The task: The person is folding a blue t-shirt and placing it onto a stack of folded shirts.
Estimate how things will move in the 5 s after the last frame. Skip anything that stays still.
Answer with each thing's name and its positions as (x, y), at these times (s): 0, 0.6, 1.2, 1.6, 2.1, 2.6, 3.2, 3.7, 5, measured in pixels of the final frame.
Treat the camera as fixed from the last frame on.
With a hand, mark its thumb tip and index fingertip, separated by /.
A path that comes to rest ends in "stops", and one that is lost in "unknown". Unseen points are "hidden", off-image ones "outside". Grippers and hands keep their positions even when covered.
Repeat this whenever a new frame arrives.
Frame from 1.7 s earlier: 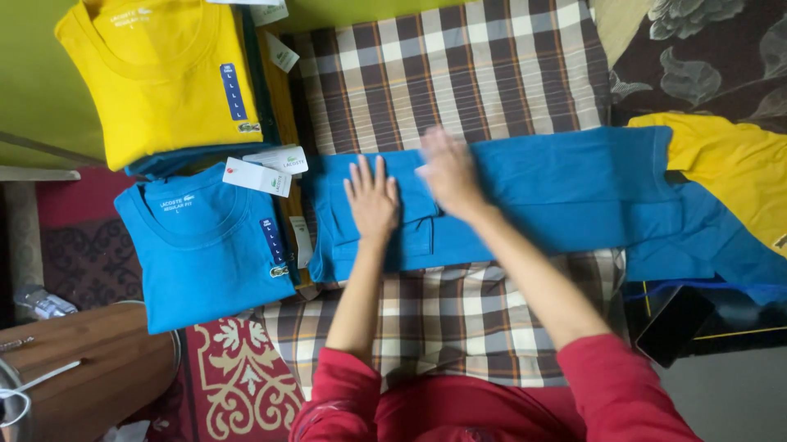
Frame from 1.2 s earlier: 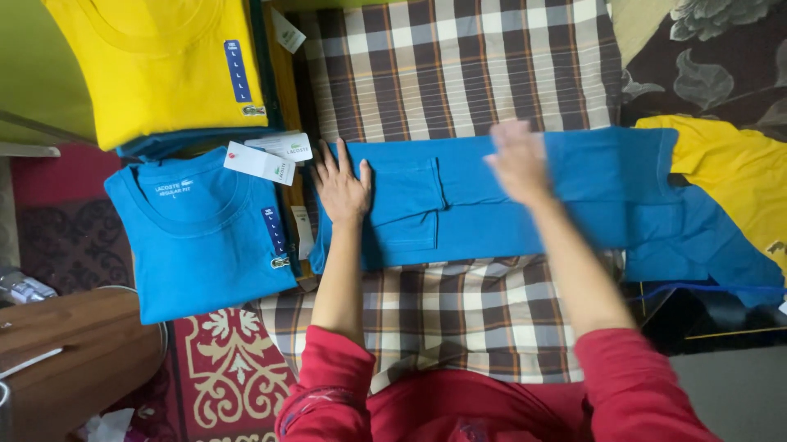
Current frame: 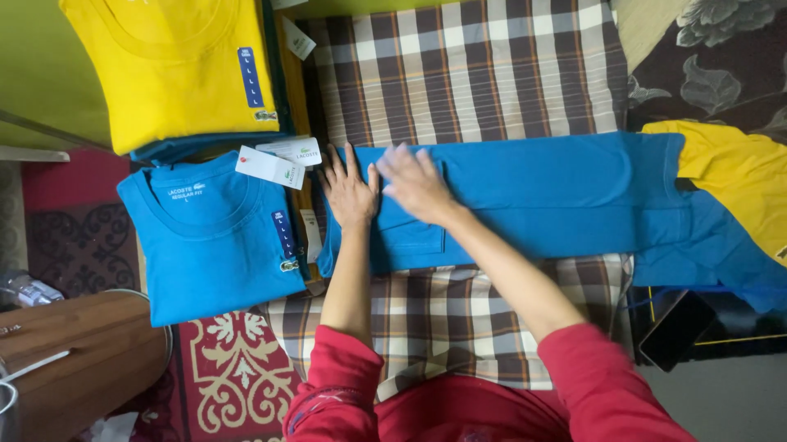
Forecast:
left hand: (372, 167)/(348, 145) (373, 165)/(349, 142) (383, 178)/(364, 154) stops
right hand: (390, 182)/(385, 155) (588, 160)/(607, 137) (631, 134)/(638, 124) (541, 165)/(550, 135) (639, 142)/(644, 124) (633, 142)/(648, 118) (488, 151)/(494, 120) (625, 127)/(644, 114) (634, 180)/(661, 151)

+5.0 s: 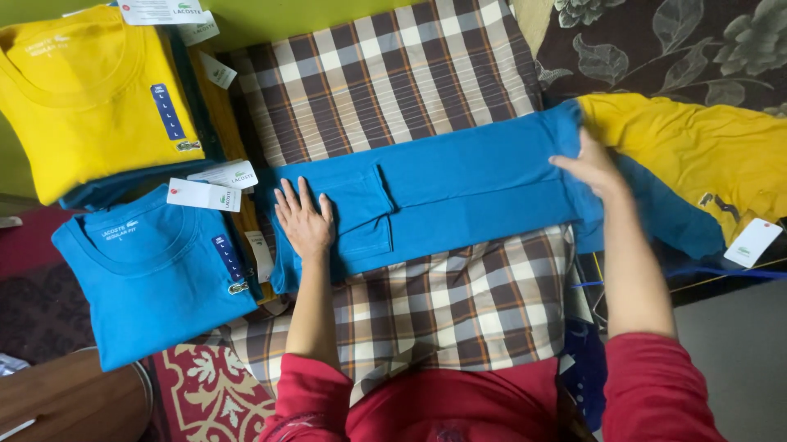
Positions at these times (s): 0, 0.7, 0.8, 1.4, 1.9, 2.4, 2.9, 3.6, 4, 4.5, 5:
blue t-shirt: (430, 196) (413, 199) (414, 197) (414, 196) (414, 196) (414, 196) (414, 196) (414, 196) (414, 196) (414, 196) (425, 194)
left hand: (323, 196)/(301, 178) (323, 197)/(300, 179) (323, 196)/(301, 178) (321, 196)/(299, 178) (325, 194)/(303, 176) (325, 194)/(303, 177) (322, 194)/(300, 176) (322, 195)/(300, 177) (327, 188)/(296, 172) (382, 201)/(363, 180) (344, 216)/(320, 195)
right hand: (550, 162)/(568, 132) (523, 149)/(530, 125) (510, 154)/(516, 129) (507, 135)/(511, 109) (523, 188)/(535, 161) (492, 154)/(499, 127) (475, 130)/(486, 105) (421, 159)/(422, 132) (398, 178)/(403, 150) (396, 181)/(398, 151) (579, 157)/(584, 152)

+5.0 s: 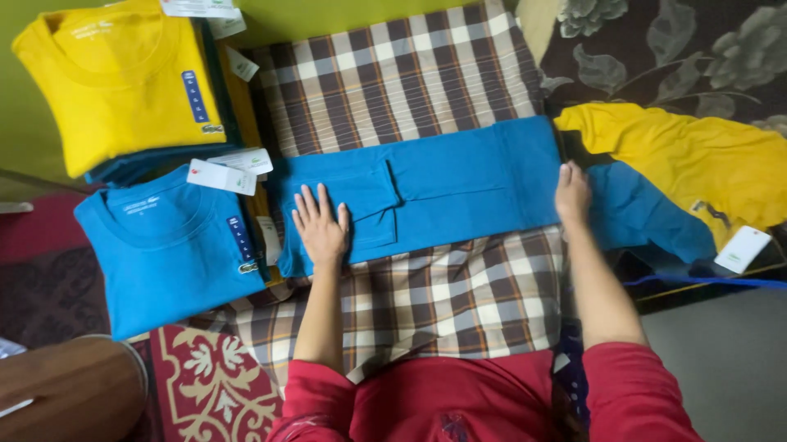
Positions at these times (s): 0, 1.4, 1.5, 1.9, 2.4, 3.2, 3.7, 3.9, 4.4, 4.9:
blue t-shirt: (421, 194) (371, 200) (374, 197) (382, 199) stops
left hand: (344, 206)/(322, 185) (340, 206)/(318, 186) (340, 205)/(318, 185) (339, 206)/(316, 186) (340, 204)/(318, 184) (339, 203)/(317, 183) (342, 207)/(320, 187) (353, 223)/(332, 202) (370, 268)/(352, 235) (365, 250)/(352, 234)
right hand: (565, 163)/(570, 160) (455, 173)/(458, 154) (450, 175)/(456, 153) (412, 158)/(415, 132) (447, 184)/(450, 158) (414, 205)/(413, 178) (413, 205)/(412, 177) (415, 209)/(414, 181) (428, 241)/(422, 218) (453, 204)/(461, 176)

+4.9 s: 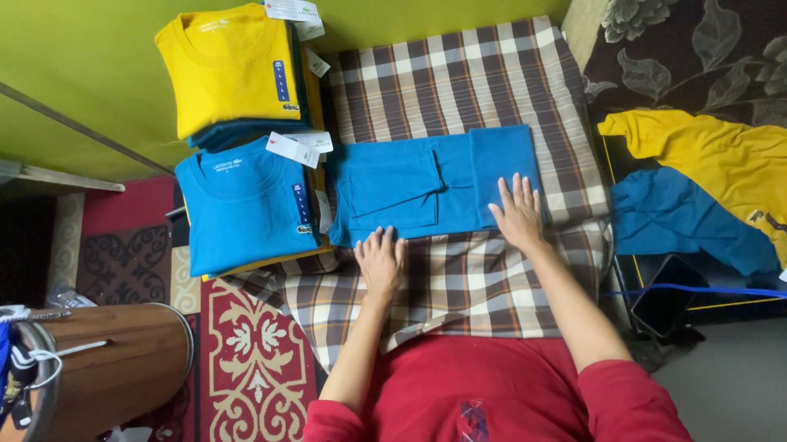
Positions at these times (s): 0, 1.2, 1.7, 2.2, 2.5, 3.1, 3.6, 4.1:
blue t-shirt: (434, 184) (434, 184) (434, 184) (475, 184) (441, 193) (425, 202) (436, 198) (436, 196)
left hand: (403, 242)/(392, 227) (450, 177)/(438, 155) (456, 214)/(445, 186) (486, 243)/(481, 212) (410, 186)/(437, 187) (380, 194)/(378, 205) (394, 194)/(394, 205) (395, 201)/(392, 212)
right hand: (490, 206)/(500, 180) (489, 170)/(499, 150) (523, 182)/(544, 168) (560, 169)/(576, 171) (481, 192)/(473, 173) (487, 188)/(483, 188) (489, 179)/(492, 184) (480, 199)/(490, 185)

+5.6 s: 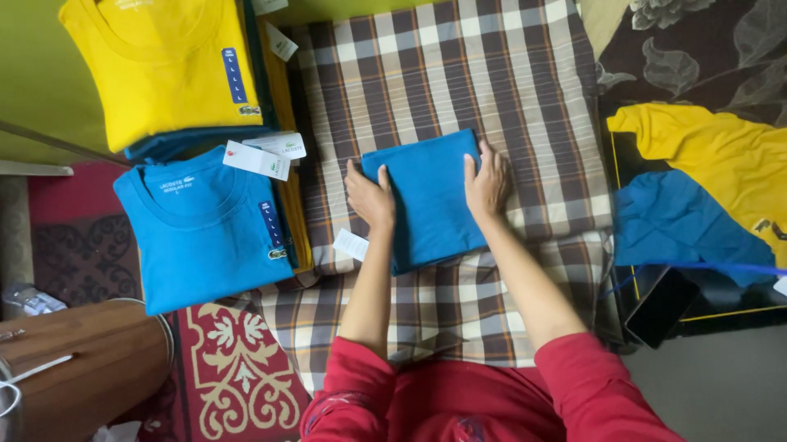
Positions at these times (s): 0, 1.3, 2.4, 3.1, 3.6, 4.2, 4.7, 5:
blue t-shirt: (427, 200) (437, 176) (440, 177) stops
left hand: (382, 168)/(347, 160) (403, 209)/(389, 198) (430, 190)/(414, 165) (427, 147)/(409, 125) (420, 135)/(397, 113) (428, 166)/(403, 142) (424, 179)/(404, 154) (432, 209)/(413, 179)
right hand: (466, 155)/(481, 139) (455, 174)/(475, 146) (448, 179)/(458, 152) (451, 166)/(462, 142) (461, 149)/(472, 125) (462, 148)/(470, 127) (441, 184)/(448, 154) (476, 164)/(487, 144)

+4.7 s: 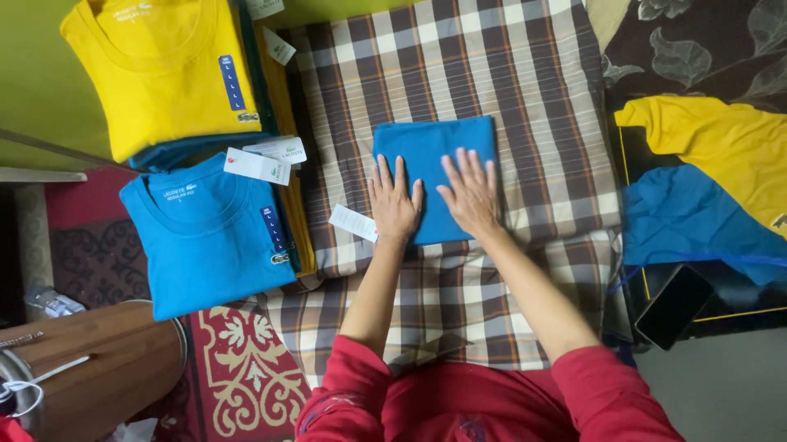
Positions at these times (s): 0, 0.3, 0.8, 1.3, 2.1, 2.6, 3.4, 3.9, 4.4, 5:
blue t-shirt: (437, 180) (440, 179) (436, 163) (464, 189) (458, 180) stops
left hand: (420, 182)/(399, 157) (429, 212)/(409, 182) (426, 191)/(416, 183) (363, 160)/(366, 153) (461, 185)/(436, 158) (447, 148)/(417, 126) (417, 129)/(394, 113) (452, 164)/(434, 135) (401, 180)/(376, 162) (442, 154)/(420, 129)
right hand: (438, 187)/(444, 156) (473, 166)/(483, 145) (434, 146)/(436, 138) (456, 238)/(448, 228) (467, 162)/(478, 136) (452, 168)/(460, 138) (475, 155)/(491, 129) (477, 157)/(493, 131) (476, 156)/(491, 130) (464, 161)/(477, 132)

